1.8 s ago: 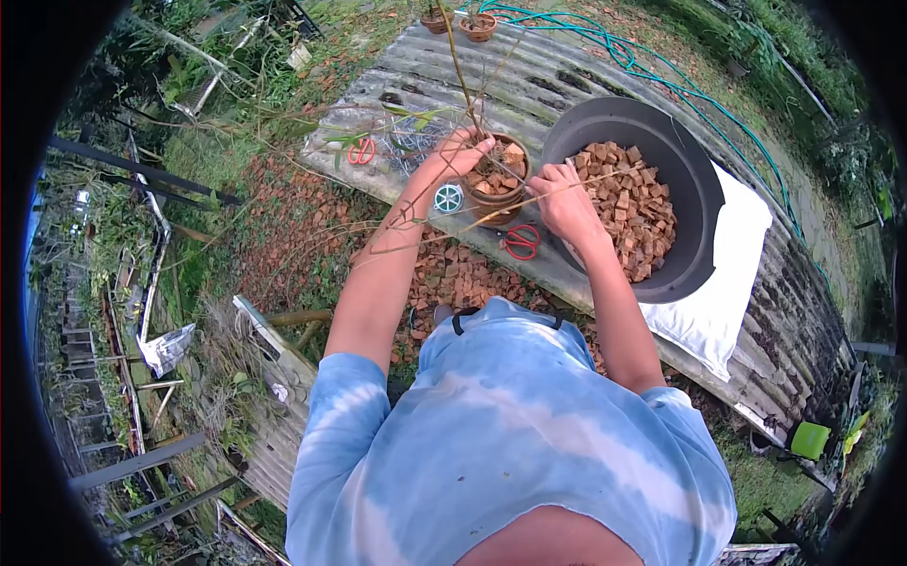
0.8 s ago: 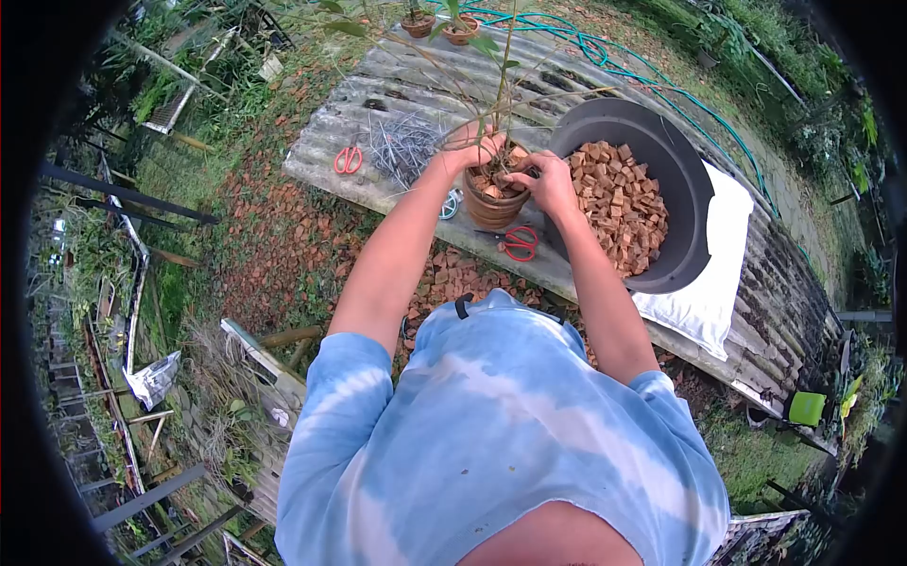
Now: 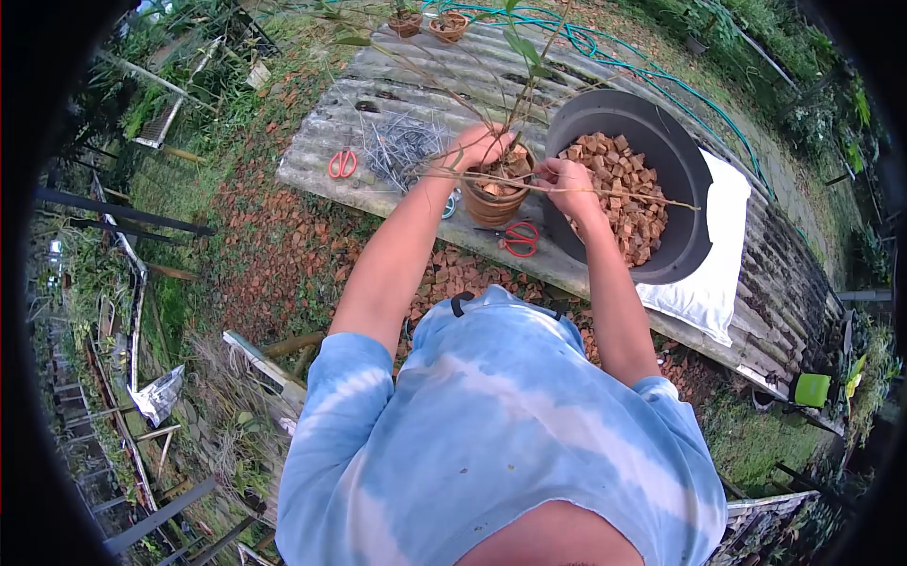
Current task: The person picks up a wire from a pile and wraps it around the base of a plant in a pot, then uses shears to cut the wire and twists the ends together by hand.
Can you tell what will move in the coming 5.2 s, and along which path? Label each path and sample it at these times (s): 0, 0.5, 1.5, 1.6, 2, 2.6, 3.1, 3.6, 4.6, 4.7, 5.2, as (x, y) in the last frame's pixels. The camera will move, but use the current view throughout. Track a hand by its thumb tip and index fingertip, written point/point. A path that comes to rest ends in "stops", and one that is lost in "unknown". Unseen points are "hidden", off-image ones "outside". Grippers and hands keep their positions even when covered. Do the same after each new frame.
thin piece of metal wire: (526, 175) (523, 182) (519, 177) (519, 173) (518, 164) (516, 177) (517, 190) (515, 192) (516, 192) (513, 192) (492, 192)
right hand: (538, 182)/(542, 173) (535, 186)/(536, 180) (536, 179)/(533, 174) (535, 174)/(533, 172) (526, 166)/(530, 164) (517, 185)/(522, 169) (520, 198)/(527, 186) (523, 202)/(528, 186) (523, 199)/(526, 186) (519, 199)/(522, 187) (498, 197)/(499, 194)

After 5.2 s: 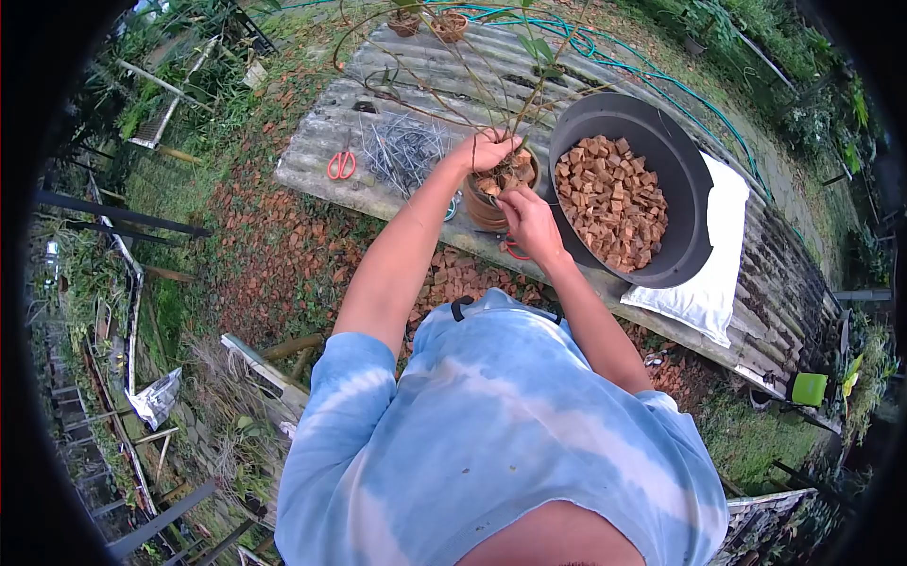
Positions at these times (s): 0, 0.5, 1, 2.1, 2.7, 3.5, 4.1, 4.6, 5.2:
left hand: (522, 140)/(517, 150) (518, 140)/(514, 147) (520, 141)/(515, 148) (517, 146)/(514, 149) (514, 150)/(514, 144) (506, 159)/(505, 132) (505, 165)/(510, 142) (506, 165)/(511, 142) (500, 156)/(511, 147)
right hand: (504, 202)/(505, 199) (505, 189)/(501, 180) (500, 193)/(500, 182) (499, 190)/(491, 177) (491, 185)/(491, 175) (494, 154)/(533, 127) (487, 145)/(500, 126) (472, 173)/(507, 111) (485, 154)/(496, 130)

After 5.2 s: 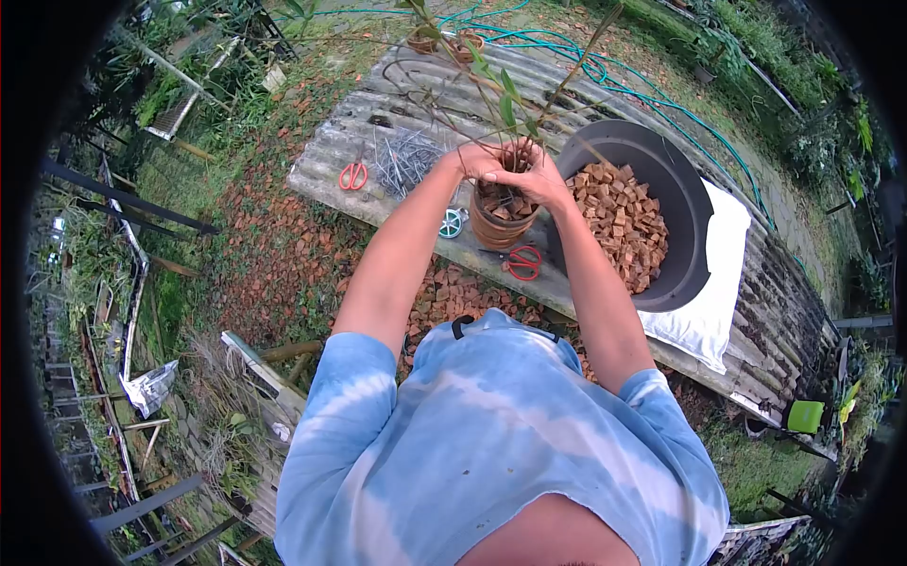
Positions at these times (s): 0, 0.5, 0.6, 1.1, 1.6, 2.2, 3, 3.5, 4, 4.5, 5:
left hand: (506, 177)/(518, 169) (489, 175)/(484, 151) (492, 191)/(484, 175) (507, 207)/(497, 196) (507, 202)/(506, 198) (522, 199)/(518, 194) (530, 201)/(523, 199) (521, 202)/(513, 195) (530, 198)/(526, 198) (531, 205)/(517, 207) (534, 193)/(536, 196)
right hand: (492, 174)/(504, 151) (502, 155)/(515, 163) (500, 154)/(516, 162) (495, 152)/(511, 158) (496, 150)/(511, 156) (491, 162)/(510, 152) (496, 161)/(509, 156) (489, 168)/(504, 151) (493, 165)/(509, 149) stops

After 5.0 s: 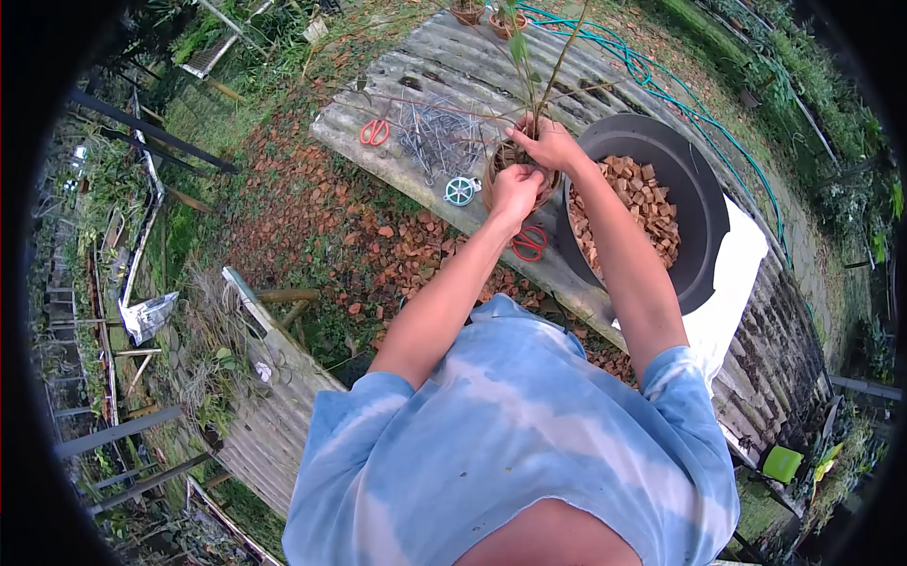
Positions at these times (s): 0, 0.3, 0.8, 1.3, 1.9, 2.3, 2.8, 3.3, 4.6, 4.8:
orchid plant with long thin stems: (537, 110) (538, 110) (544, 110) (546, 121) (555, 124) (544, 123) (547, 125) (531, 119) stops
left hand: (543, 169)/(545, 174) (551, 172)/(549, 173) (545, 185)/(530, 179) (540, 183)/(532, 177) (515, 165)/(495, 164) (521, 165)/(509, 118) (534, 161)/(543, 148) (533, 151)/(534, 146) (541, 139)/(532, 147) (543, 144)/(538, 147)
right hand: (508, 132)/(521, 131) (507, 132)/(520, 127) (519, 123)/(526, 119) (522, 134)/(525, 136) (521, 136)/(522, 140) (519, 134)/(522, 139) (521, 133)/(527, 129) (528, 166)/(533, 158) (534, 176)/(540, 169) (542, 177)/(540, 171)

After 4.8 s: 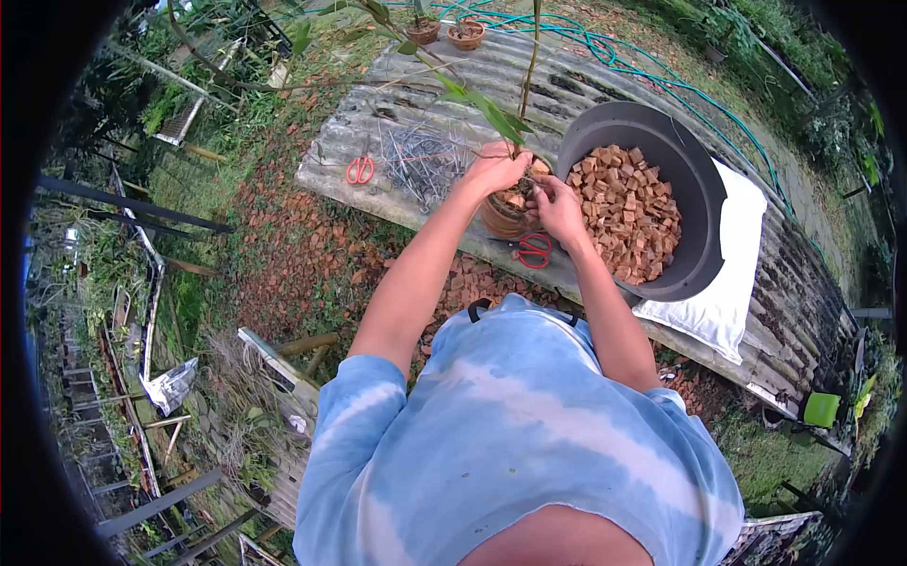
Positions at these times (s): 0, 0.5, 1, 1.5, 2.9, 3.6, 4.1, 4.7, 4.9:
left hand: (529, 155)/(525, 158) (532, 158)/(529, 159) (533, 158)/(516, 163) (527, 154)/(517, 158) (524, 153)/(505, 157) (530, 157)/(518, 156) stops
right hand: (535, 188)/(532, 181) (537, 194)/(533, 183) (532, 195)/(539, 180) (534, 188)/(538, 174) (537, 205)/(534, 196) (535, 214)/(538, 200) (538, 218)/(540, 202) stops

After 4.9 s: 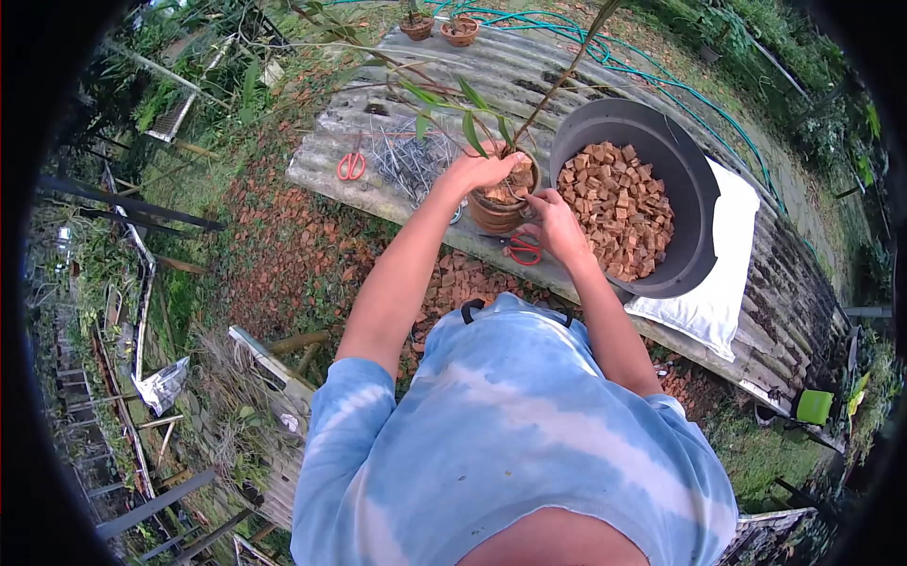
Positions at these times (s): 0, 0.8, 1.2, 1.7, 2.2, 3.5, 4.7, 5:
thin piece of metal wire: (523, 198) (523, 194) (527, 195) (530, 194) (527, 196) (525, 201) (532, 172) (535, 180)
right hand: (529, 220)/(525, 197) (532, 218)/(527, 192) (536, 219)/(531, 194) (542, 212)/(533, 189) (531, 215)/(531, 194) (532, 204)/(524, 197) (530, 182)/(540, 166) (534, 182)/(540, 181)

